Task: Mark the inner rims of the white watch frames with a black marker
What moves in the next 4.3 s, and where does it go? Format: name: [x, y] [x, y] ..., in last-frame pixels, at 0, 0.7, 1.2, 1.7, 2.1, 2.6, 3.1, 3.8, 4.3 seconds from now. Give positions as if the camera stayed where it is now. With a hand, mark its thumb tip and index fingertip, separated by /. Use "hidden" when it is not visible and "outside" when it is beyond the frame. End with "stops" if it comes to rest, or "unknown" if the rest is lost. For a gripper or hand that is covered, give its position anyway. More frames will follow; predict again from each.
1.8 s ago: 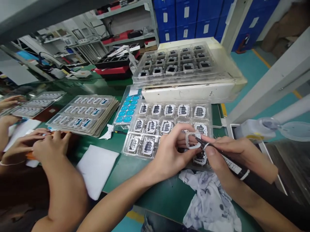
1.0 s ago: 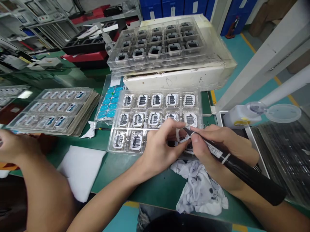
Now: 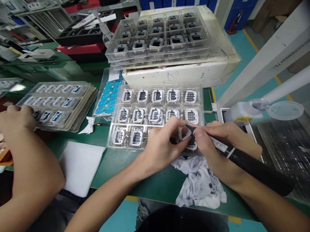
black marker: [237, 157] [235, 167] [239, 168] [240, 163] [247, 164] [249, 166] [239, 158] [236, 160] [234, 156]
white watch frame: [185, 132] [184, 134] [186, 135] [186, 135] [186, 133] [183, 124] [186, 124] [185, 125] [185, 127]
left hand: [164, 135]/[163, 127] [165, 136]/[163, 126] [168, 137]/[164, 128] [166, 137]/[163, 128] [173, 142]/[159, 124] [172, 137]/[158, 117] [167, 133]/[164, 118] [163, 133]/[166, 120] [162, 133]/[166, 120]
right hand: [172, 130]/[174, 136] [169, 133]/[169, 144] [171, 133]/[173, 144] [172, 131]/[175, 140] [176, 132]/[181, 143] [178, 136]/[184, 129] [172, 132]/[177, 133] [171, 131]/[175, 135] [173, 129]/[176, 134]

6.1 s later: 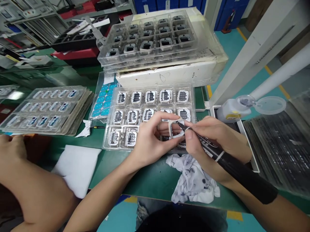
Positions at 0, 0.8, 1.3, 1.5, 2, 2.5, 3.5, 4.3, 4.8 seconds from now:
black marker: hidden [220, 157] [225, 161] [227, 164] [224, 163] [223, 160] hidden [228, 167] [229, 167]
left hand: [163, 138]/[154, 120] [159, 135]/[156, 122] [161, 138]/[156, 124] [164, 143]/[154, 122] [164, 139]/[156, 124] [160, 138]/[158, 125] [163, 138]/[156, 121] stops

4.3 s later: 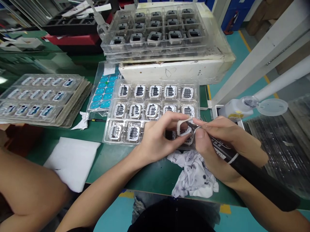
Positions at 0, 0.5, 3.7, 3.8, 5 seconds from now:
black marker: [238, 163] [239, 163] [241, 160] [246, 162] [253, 169]
left hand: [166, 133]/[164, 118] [165, 132]/[165, 118] [167, 137]/[163, 117] [166, 136]/[163, 117] [169, 144]/[161, 118]
right hand: [171, 129]/[172, 132] [171, 130]/[170, 135] [169, 130]/[172, 133] [170, 130]/[175, 132] [174, 131]/[174, 138]

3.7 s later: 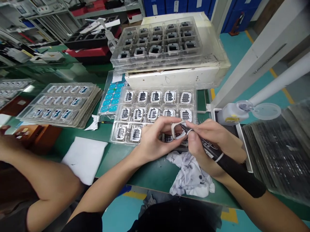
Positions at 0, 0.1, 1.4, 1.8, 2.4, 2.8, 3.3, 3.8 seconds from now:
black marker: [222, 159] [222, 160] [229, 167] [243, 156] [244, 130] [260, 133] [281, 137] [290, 181]
clear plastic tray of watch frames: [154, 116] [154, 116] [154, 116] [154, 116] [154, 116] [154, 116] [172, 103] [138, 57]
left hand: [162, 138]/[158, 120] [162, 138]/[158, 120] [164, 145]/[156, 121] [164, 142]/[157, 117] [161, 100]/[159, 83] [120, 147]/[122, 145] [108, 123]/[108, 133] [42, 105]/[62, 117]
right hand: [162, 132]/[163, 135] [163, 132]/[164, 134] [166, 133]/[164, 139] [178, 126]/[181, 131] [192, 113]/[188, 116] [188, 118]/[190, 122] [203, 117]/[204, 120] [192, 138]/[197, 147]

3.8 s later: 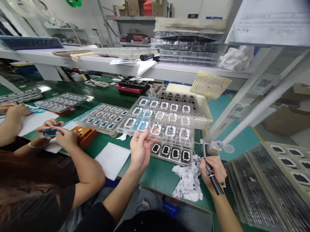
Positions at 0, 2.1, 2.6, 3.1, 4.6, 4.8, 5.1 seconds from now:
black marker: [212, 175] hidden hidden [196, 173] [199, 168] [194, 148] [183, 147]
clear plastic tray of watch frames: [159, 117] [158, 107] stops
white watch frame: hidden [139, 132] [139, 132] [139, 132] [157, 135] [169, 134] [169, 145]

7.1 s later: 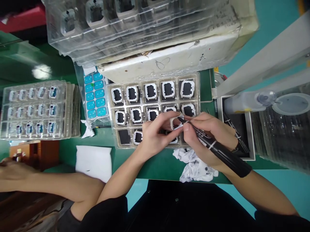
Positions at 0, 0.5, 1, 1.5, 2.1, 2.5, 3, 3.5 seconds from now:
black marker: [214, 146] [213, 149] [218, 144] [216, 144] [218, 142] [219, 142] [223, 144] [216, 146]
right hand: [160, 128]/[159, 126] [157, 125]/[157, 130] [159, 126]/[161, 127] [158, 124]/[161, 127] [160, 121]/[162, 126] [160, 122]/[164, 128] [162, 124]/[167, 128] [158, 125]/[159, 129]

